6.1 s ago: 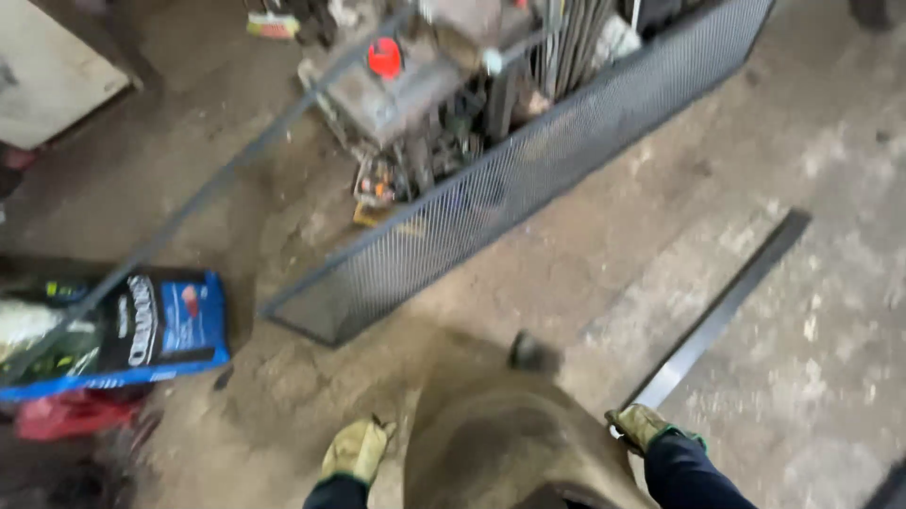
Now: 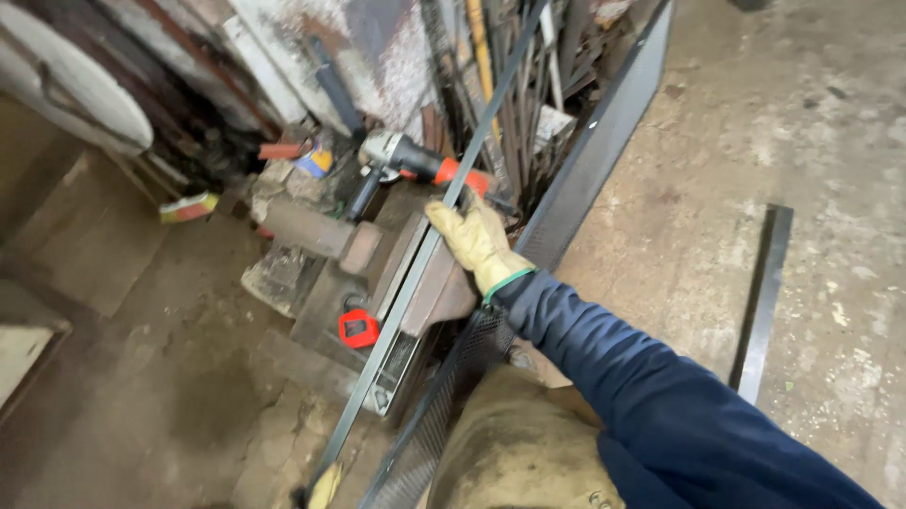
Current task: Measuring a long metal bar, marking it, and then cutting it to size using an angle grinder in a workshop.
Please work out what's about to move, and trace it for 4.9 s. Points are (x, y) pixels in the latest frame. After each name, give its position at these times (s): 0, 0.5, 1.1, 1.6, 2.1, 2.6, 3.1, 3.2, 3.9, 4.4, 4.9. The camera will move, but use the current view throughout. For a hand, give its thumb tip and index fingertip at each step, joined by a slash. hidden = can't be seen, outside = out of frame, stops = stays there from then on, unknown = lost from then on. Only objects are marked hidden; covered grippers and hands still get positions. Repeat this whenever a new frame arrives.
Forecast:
long thin flat metal bar: (436, 229) (416, 240) (426, 228) (441, 233) (456, 261) (421, 288) stops
red tape measure: (358, 328) (358, 328) (358, 328) (358, 328) (358, 328) (358, 328) (360, 356) (349, 355) (299, 442) (572, 422) (729, 281)
steel vise handle: hidden hidden (475, 319) (470, 352) (534, 254) (561, 260) (508, 249) stops
right hand: (426, 212)/(459, 187) (421, 212)/(426, 198) (488, 298)/(486, 293) (502, 365)/(476, 348) (531, 271)/(514, 245) (536, 279)/(528, 261) (545, 369)/(530, 326) (552, 386)/(542, 343) (531, 445)/(531, 403) (565, 412)/(565, 399) (666, 308)/(653, 303)

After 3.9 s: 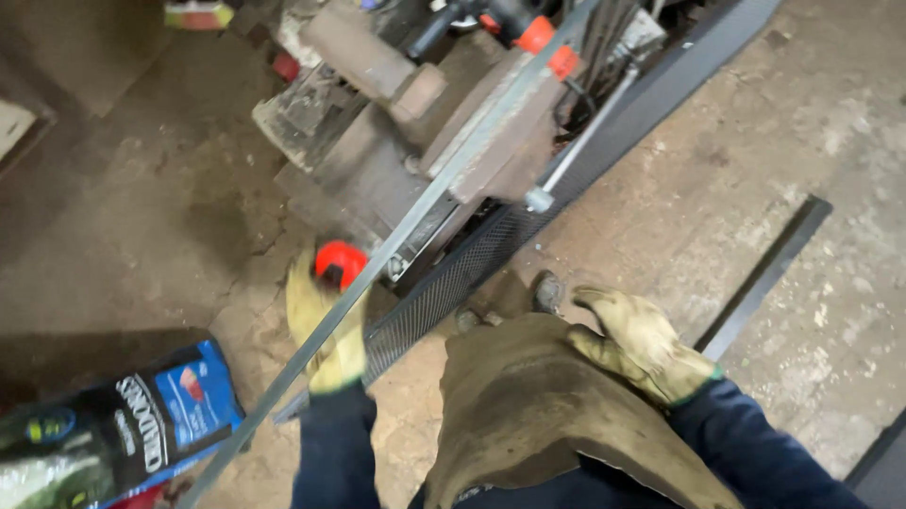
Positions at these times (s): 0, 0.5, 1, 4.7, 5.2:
red tape measure: (340, 264) (666, 303) outside hidden hidden
left hand: (383, 269)/(335, 252) (604, 343)/(584, 292) (741, 260)/(737, 197) unknown
right hand: (571, 335)/(580, 294) (621, 308)/(618, 297) (764, 221)/(744, 217) outside outside

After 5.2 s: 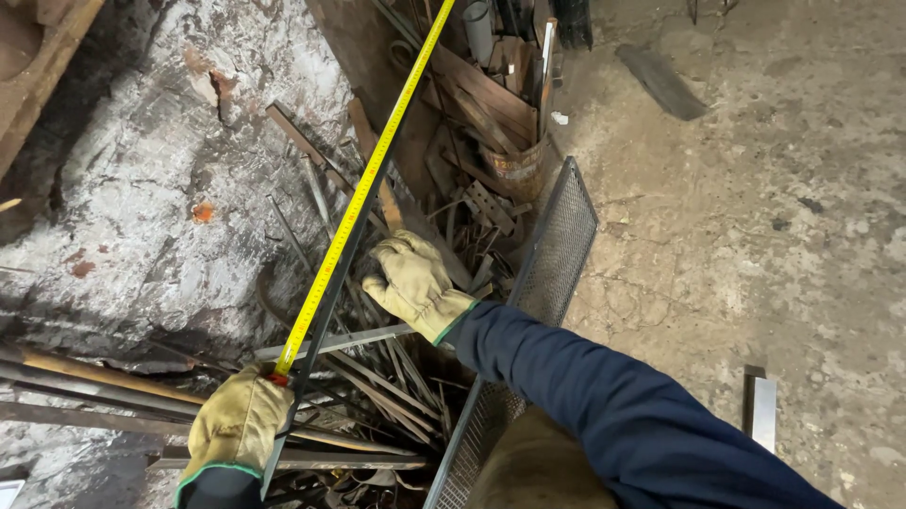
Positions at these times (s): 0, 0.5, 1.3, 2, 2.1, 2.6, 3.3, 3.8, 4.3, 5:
right hand: (370, 281)/(379, 253) (371, 280)/(379, 252) (374, 228)/(370, 208) (433, 367)/(426, 347) (443, 389)/(438, 369) outside outside outside outside outside

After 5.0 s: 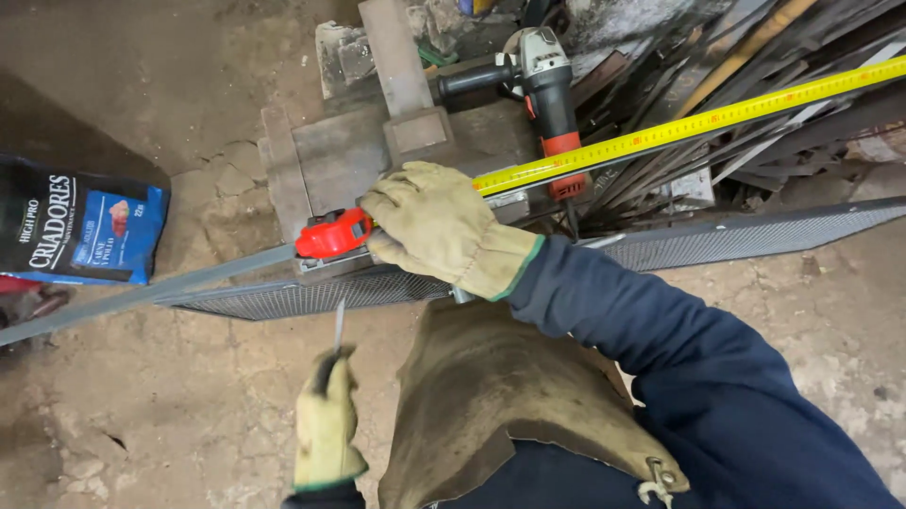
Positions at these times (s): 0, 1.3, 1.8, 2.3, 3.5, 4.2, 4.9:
red tape measure: (334, 235) (344, 228) (358, 219) (364, 212) (590, 273) (495, 328) (292, 220)
thin metal scriber: (338, 328) (392, 197) (419, 176) (439, 169) (870, 262) (586, 355) (289, 308)
left hand: (350, 362)/(349, 350) (342, 255)/(320, 216) (345, 250)/(330, 204) (349, 248)/(337, 193) (575, 291)/(553, 250) (492, 352)/(470, 309) (302, 245)/(289, 221)
right hand: (378, 250)/(369, 206) (552, 188)/(528, 178) (543, 178)/(486, 193) (570, 187)/(518, 179) outside (562, 350)/(555, 325) (485, 370)/(496, 362)

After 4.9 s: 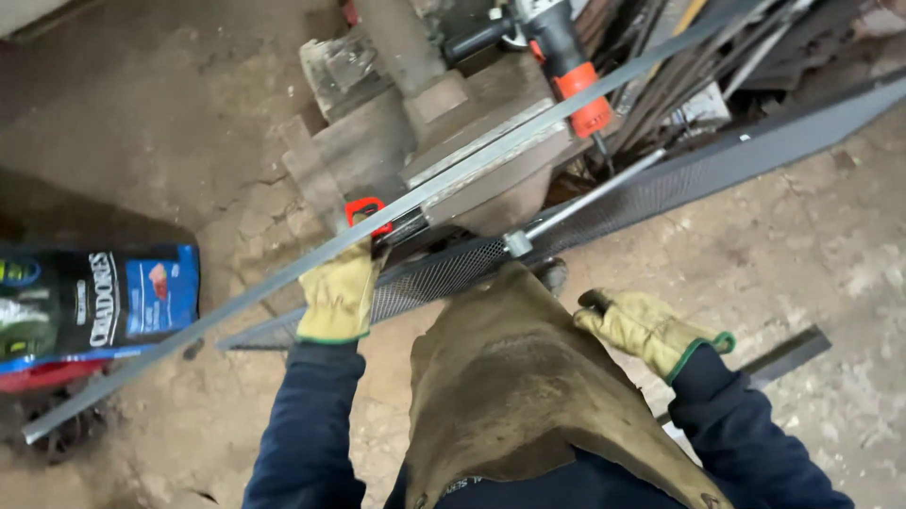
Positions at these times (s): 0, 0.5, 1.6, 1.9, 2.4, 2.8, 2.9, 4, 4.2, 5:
long thin flat metal bar: (453, 177) (490, 149) (478, 125) (488, 122) (485, 129) (485, 131) (486, 131) (501, 169) stops
red tape measure: (368, 216) (394, 198) (394, 198) (394, 198) (394, 198) (394, 198) (394, 198) (394, 198) (394, 198) (435, 288)
steel vise handle: (587, 199) (591, 194) (507, 243) (503, 246) (473, 260) (471, 261) (470, 262) (615, 217) (588, 214) (601, 200)
thin metal scriber: (405, 275) (266, 286) (304, 251) (311, 248) (309, 238) (308, 242) (308, 243) hidden hidden (434, 274)
left hand: (379, 241)/(362, 221) (262, 296)/(215, 278) (295, 283)/(276, 292) (302, 277)/(285, 279) (292, 276)/(276, 279) (294, 275)/(278, 273) (295, 274)/(279, 274) (400, 292)/(375, 268) (413, 254)/(375, 206) (424, 298)/(392, 252)
right hand: (583, 314)/(589, 305) (693, 156)/(637, 159) (447, 366)/(400, 305) (437, 355)/(385, 305) (440, 343)/(394, 304) (431, 334)/(404, 309) (425, 333)/(402, 310) (611, 154)/(632, 127) (595, 183)/(607, 176) (616, 310)/(626, 274)

